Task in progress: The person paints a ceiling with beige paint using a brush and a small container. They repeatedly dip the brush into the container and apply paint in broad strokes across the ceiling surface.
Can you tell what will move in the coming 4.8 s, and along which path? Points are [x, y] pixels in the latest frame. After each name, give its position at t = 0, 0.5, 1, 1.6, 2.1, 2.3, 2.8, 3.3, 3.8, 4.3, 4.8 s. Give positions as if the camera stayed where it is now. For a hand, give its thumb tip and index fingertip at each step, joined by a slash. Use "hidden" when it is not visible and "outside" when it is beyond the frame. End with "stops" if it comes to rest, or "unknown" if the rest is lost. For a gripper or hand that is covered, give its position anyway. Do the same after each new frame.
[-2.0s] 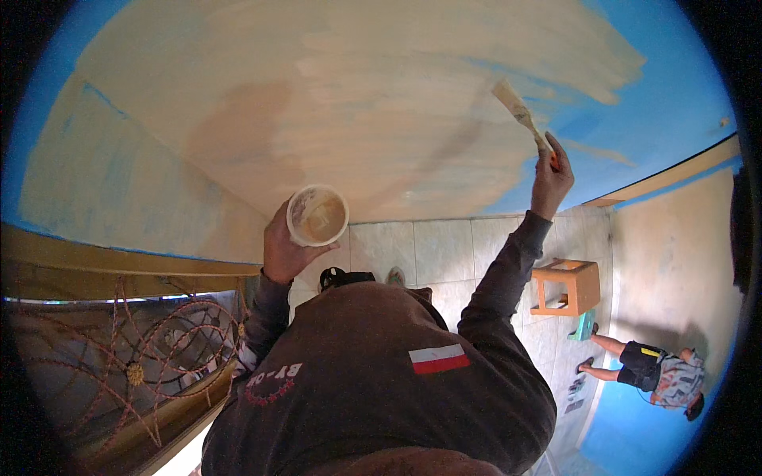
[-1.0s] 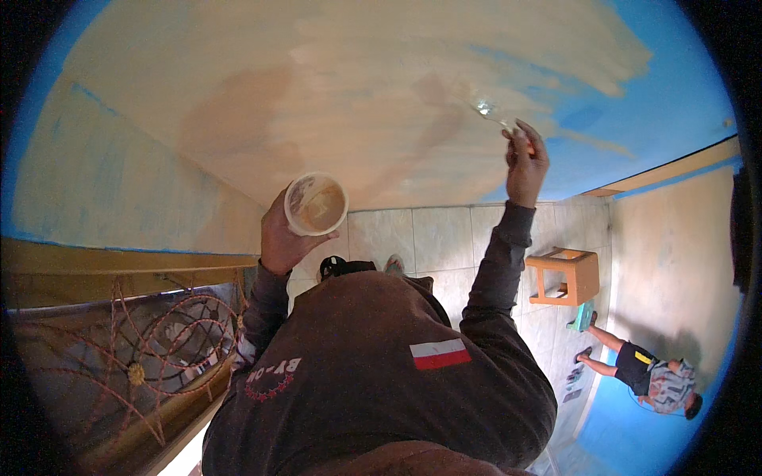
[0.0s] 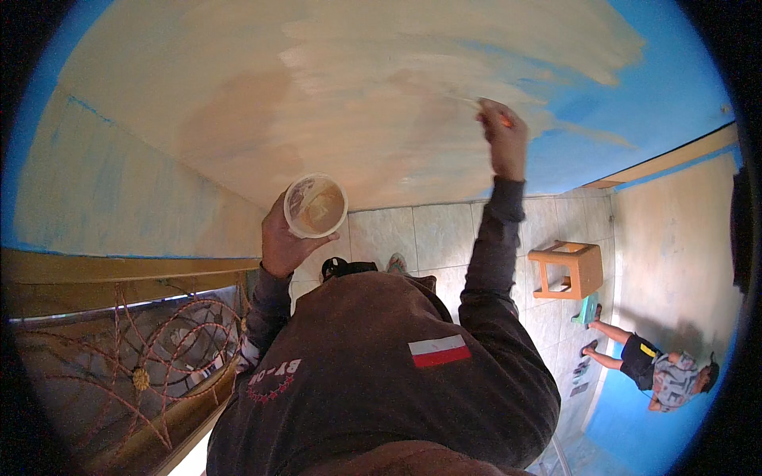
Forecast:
paintbrush with orange handle tip: [462, 99] [510, 100] [435, 79] [402, 85] [519, 94] [482, 89] [510, 88] [479, 96] [558, 105] [491, 90] [478, 90]
right hand: [487, 106]/[480, 103] [531, 111]/[526, 109] [461, 89]/[456, 86] [430, 88]/[427, 86] [539, 108]/[536, 105] [509, 100]/[505, 96] [532, 100]/[529, 96] [505, 105]/[500, 101] [571, 118]/[573, 116] [481, 106]/[489, 99] [496, 110]/[495, 100]

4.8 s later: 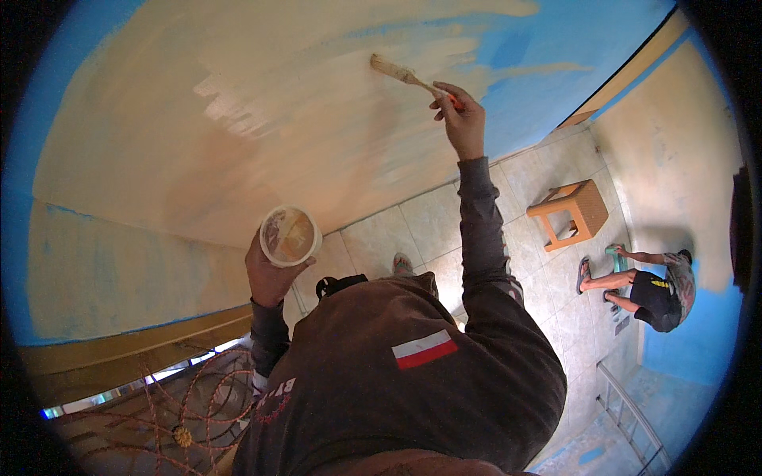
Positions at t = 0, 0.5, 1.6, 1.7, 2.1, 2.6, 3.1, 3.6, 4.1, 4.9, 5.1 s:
round plastic paint tub: [290, 236] [294, 237] [290, 240] [290, 239] [292, 238] [292, 240] [296, 236] [295, 239] [297, 237] [287, 250] [286, 251]
paintbrush with orange handle tip: [417, 81] [531, 71] [524, 87] [504, 85] [434, 108] [533, 86] [412, 90] [506, 87] [333, 70] [526, 48] [490, 45]
right hand: [440, 94]/[436, 85] [538, 86]/[538, 81] [527, 99]/[528, 94] [506, 100]/[507, 92] [449, 128]/[448, 118] [543, 101]/[543, 96] [439, 97]/[434, 90] [526, 104]/[525, 97] [361, 73]/[359, 66] [537, 67]/[539, 63] [496, 64]/[498, 56]

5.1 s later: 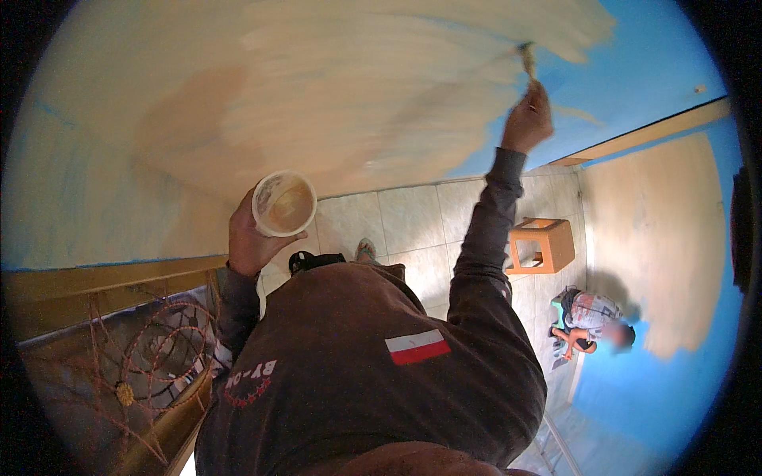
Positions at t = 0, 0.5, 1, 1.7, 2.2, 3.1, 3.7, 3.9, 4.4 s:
round plastic paint tub: [285, 203] [284, 199] [318, 162] [332, 174] [332, 168] [342, 120] [371, 38] [368, 41] [335, 95]
paintbrush with orange handle tip: [531, 71] [425, 63] [365, 128] [324, 158] [351, 141] [412, 114] [449, 31] [474, 34] [574, 82]
left hand: [305, 232]/[274, 183] [304, 227]/[273, 179] [336, 194]/[303, 141] [350, 205]/[322, 145] [347, 200]/[318, 146] [363, 150]/[331, 101] [399, 65]/[366, 34] [393, 69]/[360, 37] [358, 125]/[322, 81]
right hand: [531, 89]/[535, 83] [446, 88]/[450, 81] [383, 118]/[391, 104] [340, 156]/[335, 144] [362, 136]/[370, 125] [456, 117]/[449, 115] [477, 51]/[474, 46] [500, 54]/[500, 49] [586, 104]/[586, 100]

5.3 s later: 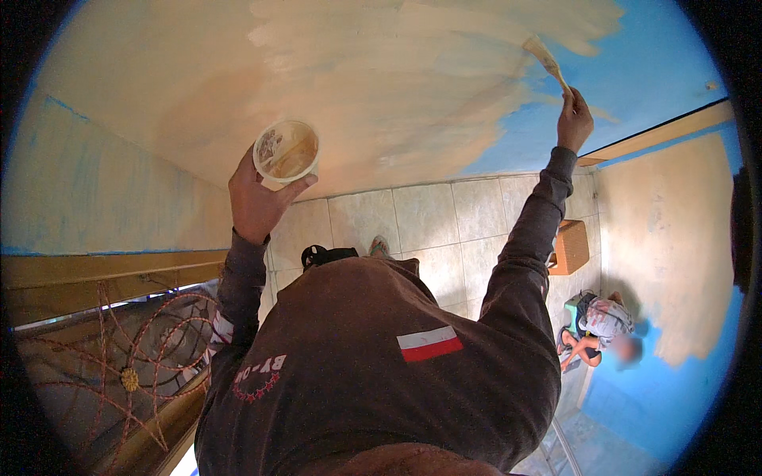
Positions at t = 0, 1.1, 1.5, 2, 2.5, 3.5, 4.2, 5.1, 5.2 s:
round plastic paint tub: [286, 150] [265, 167] [258, 174] [262, 174] [266, 178] [255, 173] [254, 178] [263, 175] [264, 175]
paintbrush with orange handle tip: [555, 71] [492, 62] [430, 67] [440, 64] [536, 91] [374, 49] [558, 78] [417, 53] [428, 46]
left hand: [311, 177]/[277, 139] [285, 188]/[255, 157] [280, 195]/[251, 162] [280, 195]/[254, 160] [283, 201]/[258, 163] [273, 196]/[247, 159] [273, 203]/[247, 161] [283, 198]/[258, 159] [283, 199]/[259, 159]
right hand: [567, 90]/[570, 88] [508, 77]/[512, 76] [451, 86]/[452, 77] [460, 77]/[462, 71] [538, 108]/[542, 106] [402, 63]/[403, 54] [567, 93]/[568, 91] [439, 72]/[445, 63] [452, 63]/[454, 56]

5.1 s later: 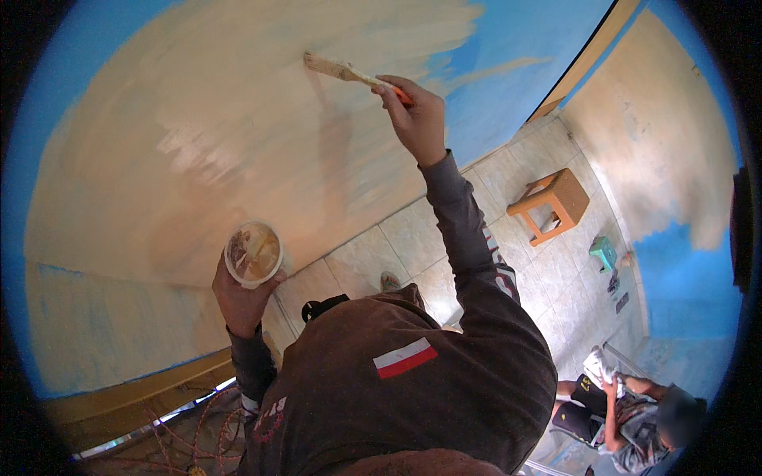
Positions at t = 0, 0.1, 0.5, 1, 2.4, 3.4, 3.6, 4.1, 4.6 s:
round plastic paint tub: [254, 253] [255, 253] [255, 257] [257, 259] [258, 258] [256, 261] [257, 265] [261, 267] [259, 280]
paintbrush with orange handle tip: [357, 76] [364, 67] [476, 41] [457, 72] [480, 91] [426, 100] [458, 99] [353, 120] [470, 88]
left hand: [282, 270]/[243, 239] [283, 271]/[244, 239] [282, 275]/[243, 243] [283, 276]/[245, 244] [284, 276]/[245, 243] [284, 278]/[243, 247] [285, 281]/[243, 251] [290, 285]/[248, 251] [287, 298]/[244, 266]
right hand: [386, 86]/[387, 76] [394, 74]/[392, 66] [496, 50]/[492, 49] [459, 86]/[463, 84] [483, 107]/[485, 102] [447, 106]/[446, 103] [472, 111]/[471, 108] [381, 121]/[380, 117] [488, 102]/[486, 100]

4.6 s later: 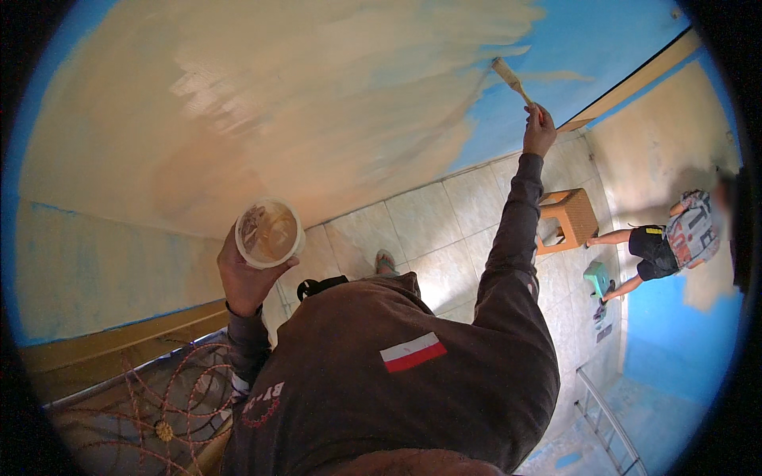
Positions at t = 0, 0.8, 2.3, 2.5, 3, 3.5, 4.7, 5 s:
round plastic paint tub: [269, 232] [278, 221] [279, 217] [276, 217] [274, 214] [279, 217] [276, 223] [266, 225]
paintbrush with orange handle tip: [517, 87] [524, 80] [439, 90] [417, 103] [375, 96] [498, 79] [546, 78] [460, 69]
left hand: [296, 256]/[256, 214] [305, 247]/[266, 201] [306, 243]/[267, 196] [303, 243]/[265, 197] [300, 241]/[261, 196] [305, 243]/[264, 197] [303, 251]/[262, 204] [293, 253]/[256, 205]
right hand: [531, 105]/[529, 103] [542, 97]/[540, 95] [437, 110]/[445, 102] [422, 129]/[428, 119] [402, 101]/[398, 95] [518, 92]/[517, 90] [558, 96]/[556, 95] [493, 84]/[488, 81]

